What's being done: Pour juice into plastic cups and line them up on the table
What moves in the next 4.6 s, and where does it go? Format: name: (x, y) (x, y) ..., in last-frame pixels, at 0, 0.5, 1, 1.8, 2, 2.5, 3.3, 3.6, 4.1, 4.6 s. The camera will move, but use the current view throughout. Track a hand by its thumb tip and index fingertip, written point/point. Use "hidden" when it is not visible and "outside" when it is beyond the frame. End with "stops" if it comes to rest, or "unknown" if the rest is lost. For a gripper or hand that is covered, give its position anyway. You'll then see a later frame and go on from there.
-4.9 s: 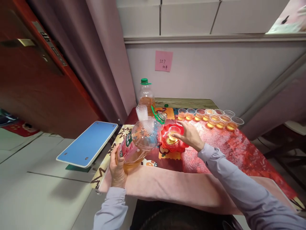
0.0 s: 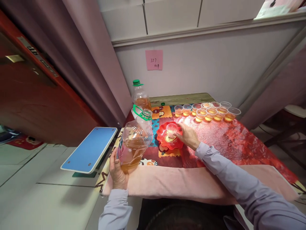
right hand: (175, 133)/(175, 124) (173, 134)/(175, 124) (150, 146)/(154, 128) (153, 144)/(157, 126) (154, 142)/(157, 127) (157, 140)/(156, 128) (158, 138)/(155, 130) (158, 137)/(155, 131) (160, 136)/(156, 131) (160, 135)/(156, 130)

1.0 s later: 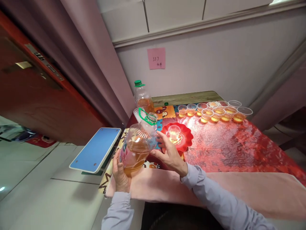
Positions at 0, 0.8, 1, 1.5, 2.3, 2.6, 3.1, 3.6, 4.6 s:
left hand: (122, 161)/(118, 150) (118, 155)/(125, 150) (116, 154)/(122, 150) (110, 154)/(115, 150) (111, 151)/(116, 147) (111, 149)/(117, 146) (112, 149)/(118, 144) (113, 147)/(120, 143) (114, 146)/(120, 142)
right hand: (151, 150)/(156, 131) (154, 148)/(159, 128) (155, 147)/(159, 129) (158, 145)/(158, 130) (160, 141)/(157, 132) (160, 140)/(157, 133) (161, 139)/(158, 133) stops

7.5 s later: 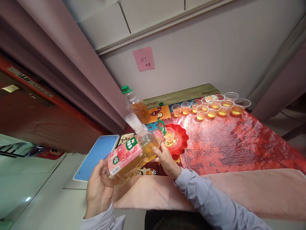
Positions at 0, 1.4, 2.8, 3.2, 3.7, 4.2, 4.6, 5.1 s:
clear plastic cup: (169, 135) (169, 135) (169, 135) (169, 135) (169, 136) (168, 135) (168, 136) (176, 117)
left hand: (105, 160)/(111, 155) (106, 159)/(112, 154) (111, 170)/(116, 160) (110, 171)/(115, 162) (111, 171)/(115, 162) (112, 170)/(114, 167) stops
right hand: (152, 146)/(151, 138) (152, 146)/(152, 138) (138, 163)/(150, 135) (134, 167)/(140, 139) (165, 141)/(168, 142) (164, 138)/(167, 127) (164, 140)/(166, 127) (172, 119)/(176, 104)

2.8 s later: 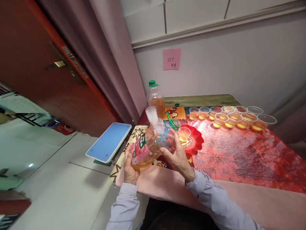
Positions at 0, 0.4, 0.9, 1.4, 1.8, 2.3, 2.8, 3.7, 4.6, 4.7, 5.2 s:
large juice bottle with pink label and green handle: (150, 144) (145, 145) stops
clear plastic cup: (184, 135) (184, 135) (183, 134) (182, 133) (182, 134) (194, 118) (207, 117) stops
left hand: (129, 151)/(132, 144) (127, 152)/(131, 146) (127, 152)/(130, 146) (128, 151)/(130, 149) (128, 151)/(129, 152) (128, 150)/(130, 150) (128, 150)/(130, 149) (127, 150)/(130, 150) (126, 152)/(130, 146) stops
right hand: (159, 148)/(170, 128) (156, 150)/(161, 129) (183, 136)/(185, 139) (179, 135)/(183, 125) (179, 136)/(182, 125) (191, 119)/(196, 106) (203, 117)/(209, 106) (202, 116)/(209, 108) unknown

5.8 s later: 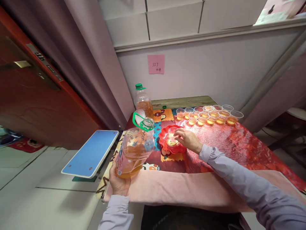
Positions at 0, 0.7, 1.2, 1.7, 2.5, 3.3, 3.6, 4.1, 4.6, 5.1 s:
large juice bottle with pink label and green handle: (134, 150) (134, 149) (138, 149) (142, 148) (142, 148) (142, 148) (142, 146) stops
left hand: (116, 160)/(119, 159) (116, 160)/(120, 158) (117, 159)/(122, 158) (119, 157)/(123, 151) (116, 152)/(119, 149) (118, 147)/(122, 144) (119, 145)/(123, 143) (119, 143)/(122, 141) (120, 142)/(121, 140) (120, 141)/(121, 139)
right hand: (176, 137)/(174, 136) (172, 137)/(178, 124) (155, 148)/(157, 129) (159, 145)/(160, 131) (163, 140)/(159, 132) (164, 138)/(159, 133) (166, 137)/(160, 133) stops

